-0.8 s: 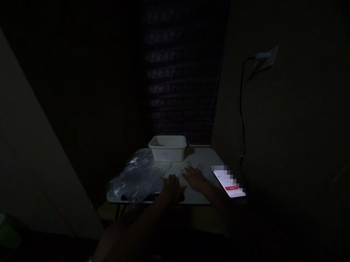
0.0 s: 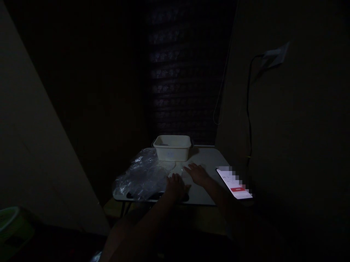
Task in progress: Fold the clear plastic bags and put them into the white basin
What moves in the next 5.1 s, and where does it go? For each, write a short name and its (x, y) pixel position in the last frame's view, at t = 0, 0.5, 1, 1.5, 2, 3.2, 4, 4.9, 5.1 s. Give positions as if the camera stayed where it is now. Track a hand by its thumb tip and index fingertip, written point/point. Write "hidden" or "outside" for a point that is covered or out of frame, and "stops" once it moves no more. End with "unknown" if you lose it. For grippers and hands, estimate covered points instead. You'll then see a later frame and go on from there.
right hand: (191, 174)/(184, 170) (192, 180)/(186, 175) (200, 179)/(192, 175) (198, 181)/(190, 178) (196, 180)/(191, 180) (201, 182)/(193, 179) (202, 180)/(192, 174) (202, 180)/(192, 175) (201, 180)/(194, 179)

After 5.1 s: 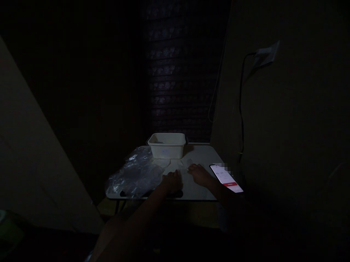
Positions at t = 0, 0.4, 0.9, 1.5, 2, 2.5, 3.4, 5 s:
right hand: (195, 176)/(188, 175) (194, 176)/(188, 176) (196, 176)/(190, 175) (196, 176)/(191, 176) (182, 178)/(177, 175) stops

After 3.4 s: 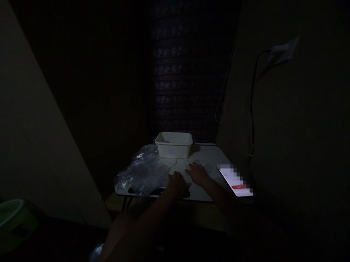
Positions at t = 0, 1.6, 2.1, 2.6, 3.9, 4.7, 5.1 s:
clear plastic bag: (190, 175) (190, 174) (194, 175) (198, 177) (197, 181) stops
left hand: (190, 184)/(183, 177) (189, 183)/(184, 177) (190, 183)/(185, 181) (200, 187)/(198, 183) (222, 233)/(215, 227) (207, 188)/(204, 178) (222, 216)/(216, 193)
right hand: (190, 174)/(186, 172) (190, 175)/(186, 175) (207, 170)/(205, 169) (222, 178)/(218, 176) (200, 171)/(199, 169) (208, 174)/(206, 176) (211, 178)/(210, 181)

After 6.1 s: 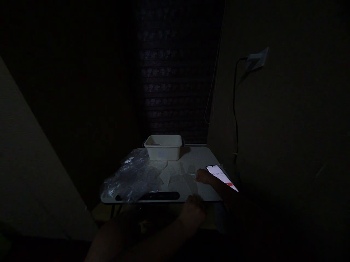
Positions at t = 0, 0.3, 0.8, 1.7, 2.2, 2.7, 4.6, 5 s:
clear plastic bag: (185, 184) (186, 185) (185, 184) (185, 186) (186, 187) (184, 180) (183, 177) (183, 177)
left hand: (204, 213)/(202, 211) (210, 219)/(206, 214) (204, 208)/(200, 203) (177, 198)/(178, 181) (180, 198)/(186, 192) (176, 182)/(181, 183) unknown
right hand: (196, 182)/(197, 180) (196, 180)/(198, 179) (196, 178)/(198, 177) (198, 177)/(197, 179) (205, 186)/(194, 182) (194, 187)/(191, 182) (184, 176)/(181, 171) (184, 180)/(183, 173)

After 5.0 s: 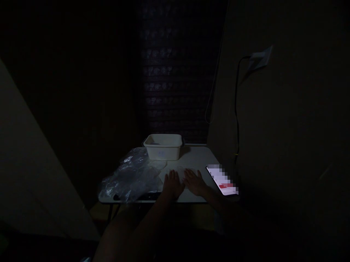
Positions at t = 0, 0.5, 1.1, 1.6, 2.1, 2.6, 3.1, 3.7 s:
clear plastic bag: (182, 178) (183, 178) (182, 178) (185, 178) (182, 176) (183, 176) (186, 176) (190, 169)
left hand: (183, 182)/(177, 173) (180, 178)/(175, 170) (181, 180)/(174, 171) (184, 181)/(182, 174) (188, 192)/(189, 192) (189, 190)/(189, 191) (190, 190)/(190, 191) (183, 171)/(184, 173)
right hand: (184, 181)/(183, 173) (187, 175)/(186, 169) (183, 179)/(183, 172) (191, 170)/(189, 164) (189, 168)/(188, 163) (192, 168)/(190, 163) (193, 166)/(191, 163) unknown

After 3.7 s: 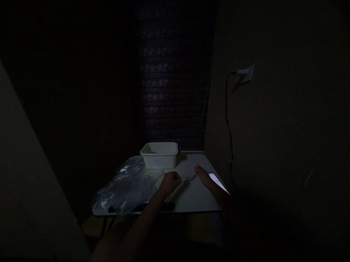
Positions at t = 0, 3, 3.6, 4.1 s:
clear plastic bag: (186, 178) (183, 190) stops
left hand: (179, 179)/(180, 181) (174, 190)/(173, 182) (178, 196)/(174, 186) (180, 196)/(174, 186)

